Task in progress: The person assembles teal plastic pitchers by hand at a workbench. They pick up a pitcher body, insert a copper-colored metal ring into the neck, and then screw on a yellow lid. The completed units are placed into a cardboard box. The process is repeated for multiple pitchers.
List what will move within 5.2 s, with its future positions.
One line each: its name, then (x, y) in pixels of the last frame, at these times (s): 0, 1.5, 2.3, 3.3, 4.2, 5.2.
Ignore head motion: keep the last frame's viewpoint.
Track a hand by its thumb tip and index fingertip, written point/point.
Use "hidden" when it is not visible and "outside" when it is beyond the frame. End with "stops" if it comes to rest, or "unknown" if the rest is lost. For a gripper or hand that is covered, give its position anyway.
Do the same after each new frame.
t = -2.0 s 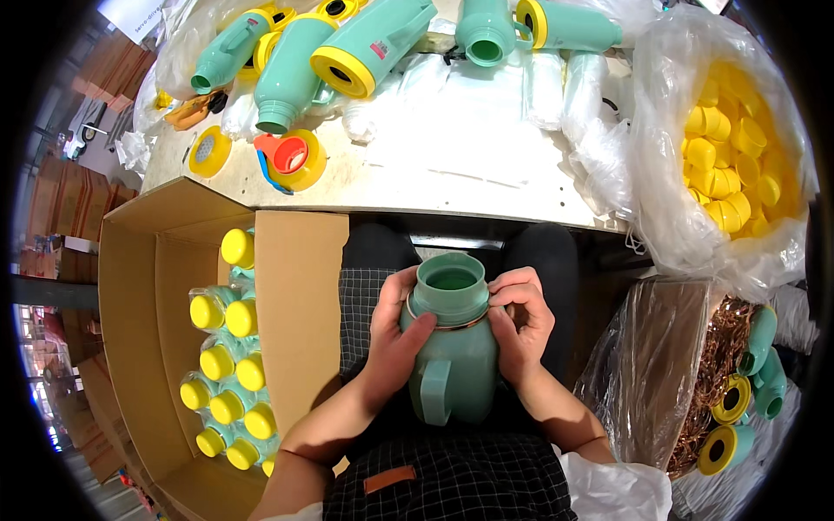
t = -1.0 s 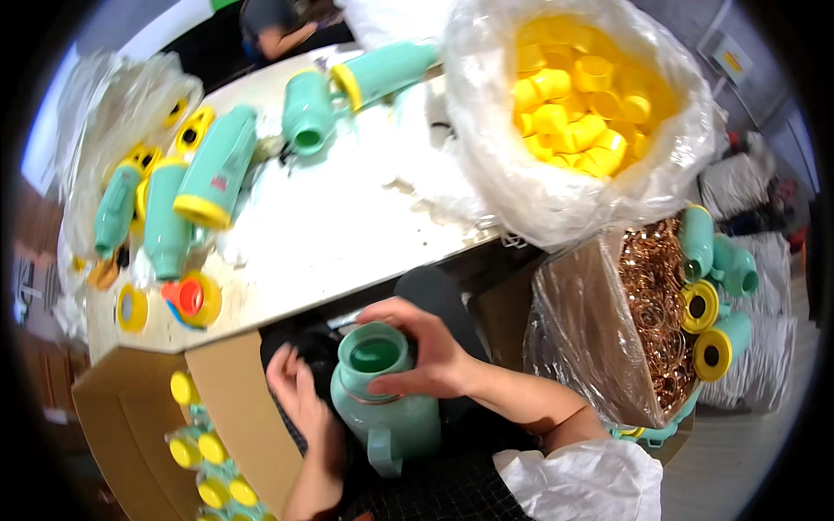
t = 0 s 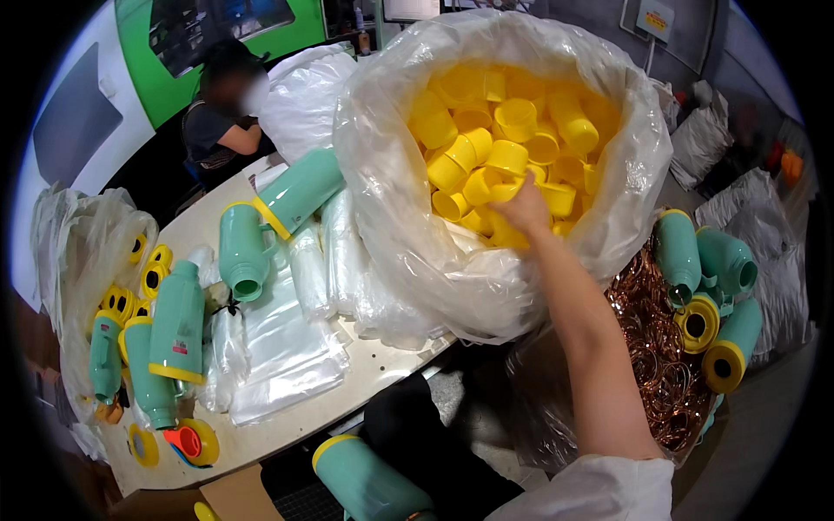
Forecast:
teal pitcher with yellow base: (370, 485) (376, 496) (378, 487) (304, 506) hidden hidden
teal pitcher with yellow base: (300, 190) (300, 190) (300, 190) (300, 190) (300, 190) (307, 442)
yellow lid: (508, 195) hidden hidden outside hidden hidden
clear plastic bag: hidden hidden (312, 391) (295, 475) hidden hidden
left hand: outside/(363, 509) outside (288, 406)/(301, 406) outside outside (268, 470)/(294, 440)
right hand: (500, 200)/(537, 182) (388, 459)/(366, 426) (339, 403)/(335, 384) outside/(365, 506) (292, 365)/(289, 346) (413, 424)/(385, 394)

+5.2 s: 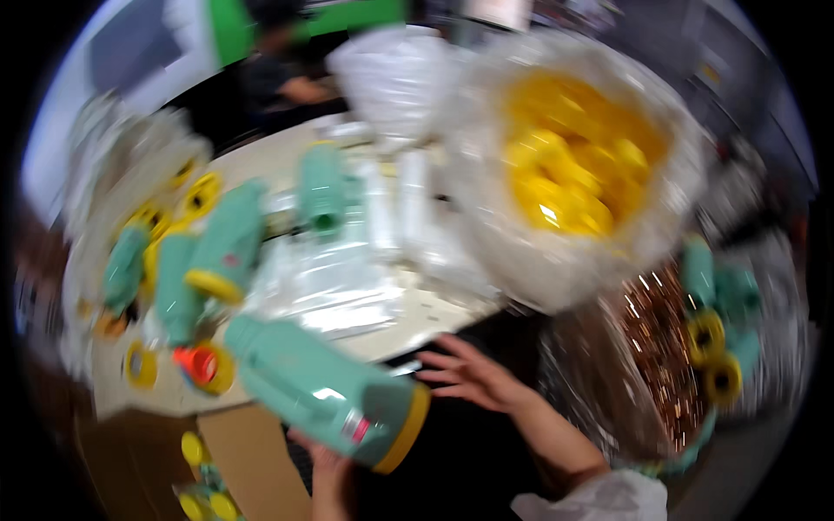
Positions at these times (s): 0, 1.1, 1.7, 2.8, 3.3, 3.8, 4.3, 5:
teal pitcher with yellow base: (328, 391) (385, 469) (395, 470) (396, 476) (390, 427) (380, 432) (324, 406) (424, 440)
copper ring: hidden hidden (370, 454) (382, 468) (432, 473) (424, 468) (378, 426) hidden
yellow lid: hidden hidden hidden hidden hidden (534, 222) (405, 441) hidden
left hand: (294, 406)/(329, 378) (337, 433)/(347, 410) (347, 450)/(339, 414) (324, 433)/(328, 420) (372, 476)/(352, 440) (364, 477)/(352, 453) (331, 461)/(311, 440) (365, 343)/(360, 343)
right hand: (461, 369)/(432, 343) (662, 301)/(664, 295) (379, 413)/(368, 415) (390, 466)/(374, 409) (519, 242)/(536, 222) (523, 231)/(537, 210) (408, 479)/(420, 446) (440, 417)/(418, 385)

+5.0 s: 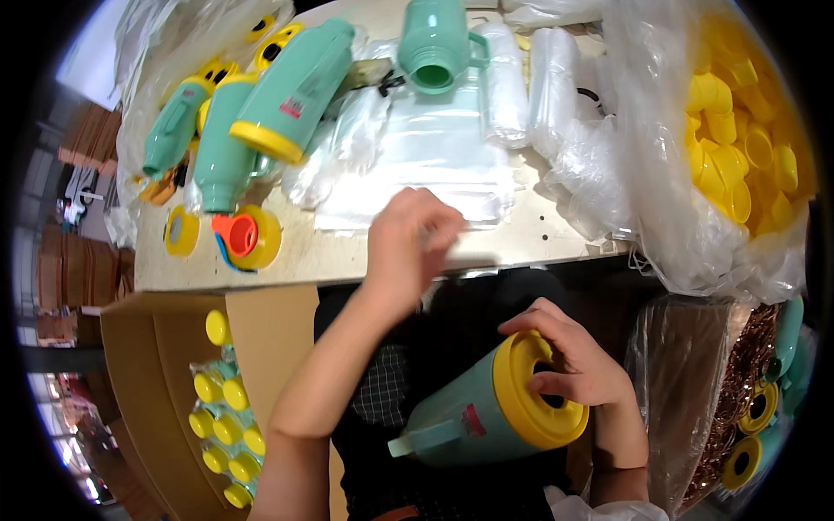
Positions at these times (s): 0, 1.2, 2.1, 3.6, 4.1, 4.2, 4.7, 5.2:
teal pitcher with yellow base: (489, 406) (202, 345) stops
teal pitcher with yellow base: (294, 89) (294, 89) (294, 89) (294, 89) (289, 97) (312, 120) (455, 425) (459, 434)
clear plastic bag: hidden (475, 233) (471, 250) (214, 324) hidden hidden hidden hidden
left hand: (459, 247)/(452, 246) (466, 269)/(468, 256) (450, 296)/(454, 284) (233, 332)/(239, 332) (252, 346)/(238, 327) (269, 320)/(269, 292) (377, 388)/(411, 330) (409, 378)/(439, 324)
right hand: (521, 386)/(511, 331) (506, 264)/(507, 266) (527, 282)/(561, 219) (351, 339)/(349, 306) (310, 142)/(341, 87) (347, 162)/(369, 111) (456, 440)/(493, 363) (731, 312)/(730, 317)

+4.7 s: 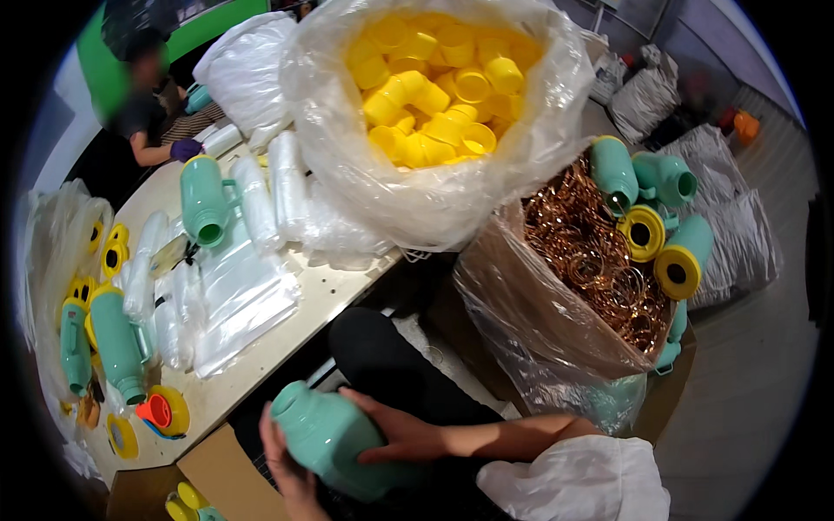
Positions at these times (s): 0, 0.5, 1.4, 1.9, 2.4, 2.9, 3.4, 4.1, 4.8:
teal pitcher with yellow base: (341, 443) (352, 449) (346, 448) (337, 451) (333, 458) (338, 449) (335, 452) (345, 463) (342, 452)
copper ring: hidden hidden hidden hidden (283, 411) (286, 405) (308, 428) (326, 453) (314, 444)
left hand: (277, 447)/(283, 406) (282, 426)/(293, 390) (280, 428)/(291, 396) (264, 423)/(272, 381) (278, 438)/(260, 395) (280, 415)/(260, 388) (290, 437)/(279, 432) (309, 467)/(288, 450) (274, 427)/(275, 419)
right hand: (362, 456)/(343, 392) (530, 212)/(536, 215) (517, 218)/(522, 218) (372, 333)/(373, 331) (315, 435)/(312, 421) (312, 428)/(309, 415) (318, 416)/(322, 409) (338, 425)/(320, 411) (309, 435)/(282, 386)

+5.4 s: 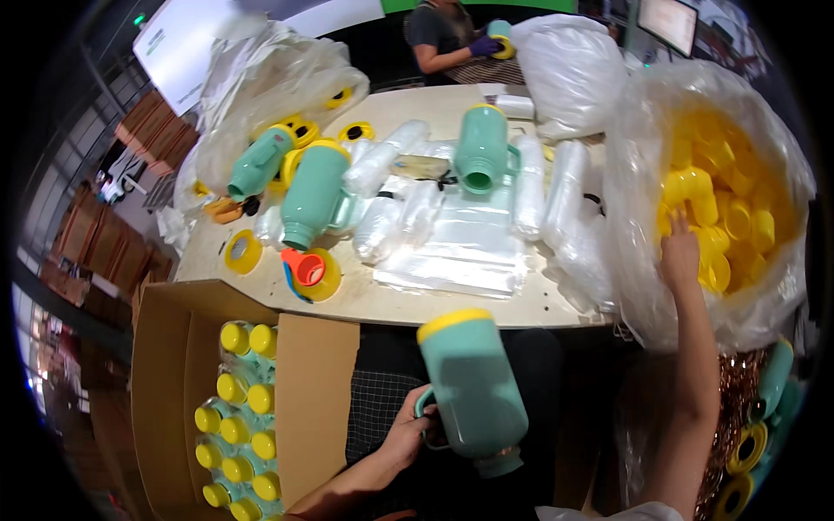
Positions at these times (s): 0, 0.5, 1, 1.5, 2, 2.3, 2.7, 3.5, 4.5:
teal pitcher with yellow base: (472, 388) (433, 336) (488, 410) (492, 416) (492, 416) (492, 416) (429, 394) (210, 399) (210, 399)
teal pitcher with yellow base: (314, 194) (314, 194) (314, 194) (314, 194) (314, 194) (314, 194) (314, 194) (314, 194) (402, 418)
copper ring: (495, 453) (471, 385) hidden hidden hidden hidden hidden hidden hidden
yellow lid: (678, 219) (532, 409) hidden hidden hidden (204, 389) stops
clear plastic bag: hidden hidden hidden (454, 270) (472, 290) (522, 320) (443, 369) (224, 392) hidden
left hand: (436, 424)/(436, 388) (405, 388)/(399, 356) (452, 446)/(463, 413) (449, 263)/(449, 269) (478, 312)/(483, 324) (465, 338)/(463, 330) (400, 450)/(377, 416) (242, 416)/(237, 420) (414, 363)/(418, 344)
right hand: (671, 246)/(668, 243) (555, 395)/(552, 350) (535, 384)/(518, 345) (513, 338)/(502, 341) (500, 334)/(497, 317) (584, 326)/(580, 328) (459, 474)/(471, 438) (351, 313)/(339, 294) (675, 423)/(681, 415)

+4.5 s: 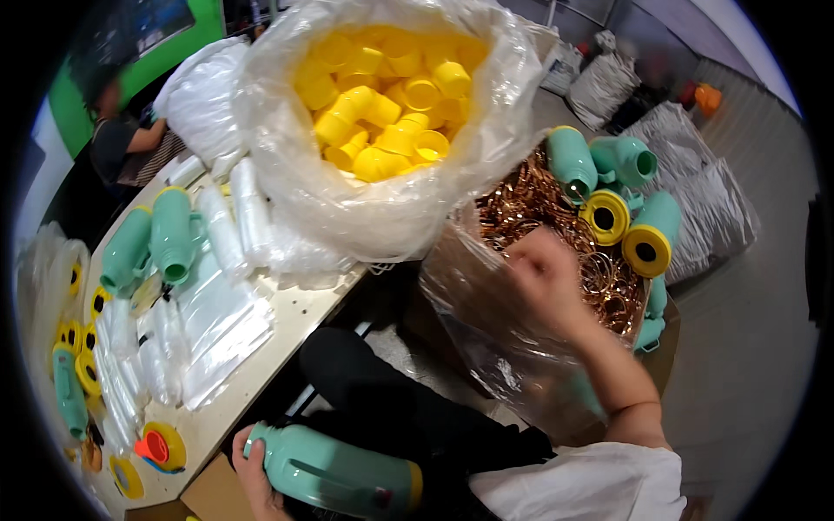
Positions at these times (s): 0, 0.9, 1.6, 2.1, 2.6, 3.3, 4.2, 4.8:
teal pitcher with yellow base: (335, 473) (334, 464) (365, 455) (368, 451) (368, 451) (382, 462) (299, 422) (266, 393)
copper ring: hidden hidden (274, 442) (309, 450) (317, 447) (340, 461) (335, 446) (304, 400)
left hand: (260, 438)/(254, 421) (269, 442)/(256, 409) (267, 460)/(242, 421) (305, 461)/(268, 437) (312, 454)/(279, 438) (299, 459)/(292, 437) (316, 465)/(304, 443) (280, 444)/(255, 431)
right hand: (503, 287)/(501, 277) (550, 246)/(546, 240) (315, 458)/(300, 463) (322, 442)/(320, 425) (333, 430)/(330, 419) (310, 418)/(302, 415) (330, 374)/(316, 324) (398, 132)/(426, 124)

